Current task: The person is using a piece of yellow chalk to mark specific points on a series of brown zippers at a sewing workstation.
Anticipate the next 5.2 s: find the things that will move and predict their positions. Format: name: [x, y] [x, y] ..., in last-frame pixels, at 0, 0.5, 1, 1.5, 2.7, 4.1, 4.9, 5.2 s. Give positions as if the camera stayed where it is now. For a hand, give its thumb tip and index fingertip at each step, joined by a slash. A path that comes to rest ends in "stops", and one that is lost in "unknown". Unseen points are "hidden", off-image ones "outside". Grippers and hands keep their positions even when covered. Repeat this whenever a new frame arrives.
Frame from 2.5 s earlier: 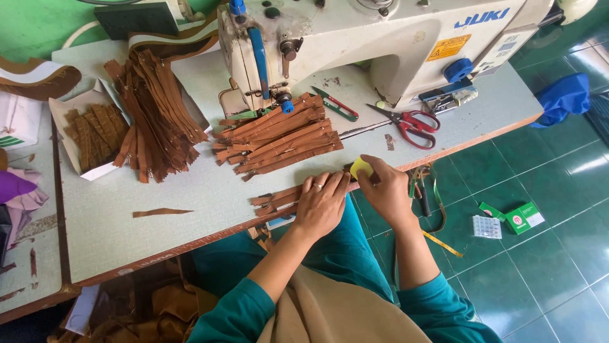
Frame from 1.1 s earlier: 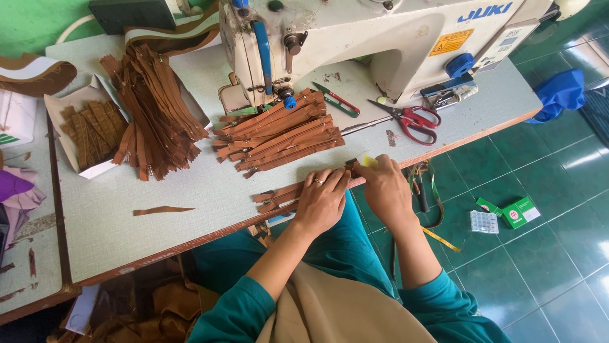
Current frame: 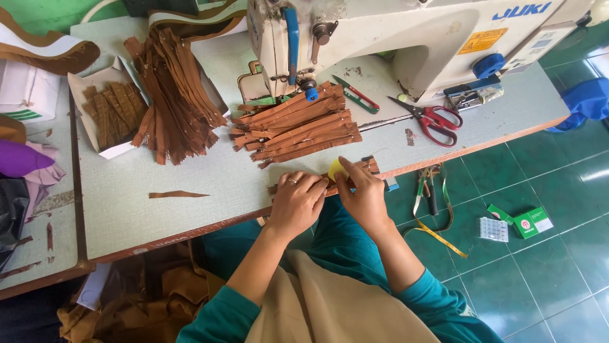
yellow tailor's chalk: [337, 170] [330, 165] [334, 177] [353, 154] [327, 178] [317, 172] [298, 185] [298, 190]
left hand: [323, 191]/[329, 183] [323, 191]/[329, 182] [322, 191]/[329, 183] [320, 192]/[328, 184] [307, 197]/[314, 188] [286, 194]/[288, 191] stops
right hand: [340, 174]/[341, 159] [333, 170]/[333, 157] [338, 183]/[338, 171] [352, 159]/[357, 142] [328, 180]/[328, 170] [317, 174]/[317, 161] [303, 187]/[301, 175] [303, 193]/[299, 183]

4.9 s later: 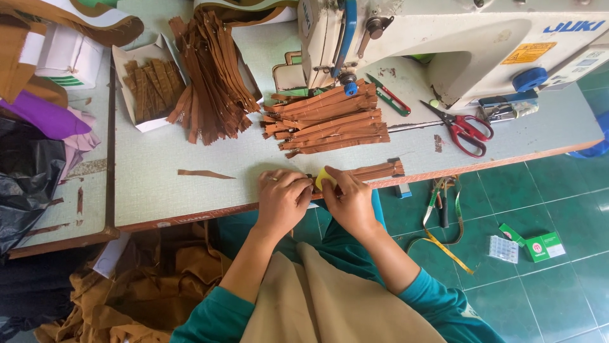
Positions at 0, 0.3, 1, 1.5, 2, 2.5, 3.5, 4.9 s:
yellow tailor's chalk: [324, 178] [323, 184] [407, 164] [414, 147] [421, 148] [420, 149] [402, 164] [418, 165]
left hand: [309, 184]/[313, 183] [312, 184]/[313, 182] [311, 187]/[312, 182] [310, 178]/[310, 169] [310, 179]/[310, 167] [333, 175]/[332, 159] [389, 192]/[394, 173] [384, 192]/[393, 174]
right hand: [328, 181]/[327, 169] [327, 187]/[324, 176] [397, 176]/[402, 158] [403, 161]/[412, 141] [405, 161]/[418, 142] [402, 163]/[416, 144] [401, 166]/[402, 152] [418, 179]/[403, 167]

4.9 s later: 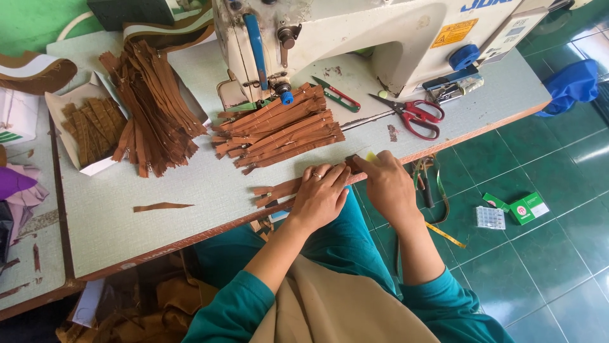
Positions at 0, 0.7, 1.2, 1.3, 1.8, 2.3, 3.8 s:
yellow tailor's chalk: [370, 157] [370, 156] [316, 172] [314, 171] [318, 177] [326, 181] [275, 182]
left hand: [344, 189]/[350, 170] [305, 201]/[311, 185] [304, 201]/[312, 185] [304, 201]/[312, 186] [303, 200]/[312, 185] [302, 201]/[312, 183] [269, 196]/[267, 195]
right hand: [373, 171]/[357, 162] [375, 173]/[355, 164] [318, 174]/[316, 159] [318, 175]/[315, 160] [321, 180]/[319, 166] [327, 182]/[315, 168] [279, 183]/[274, 171]

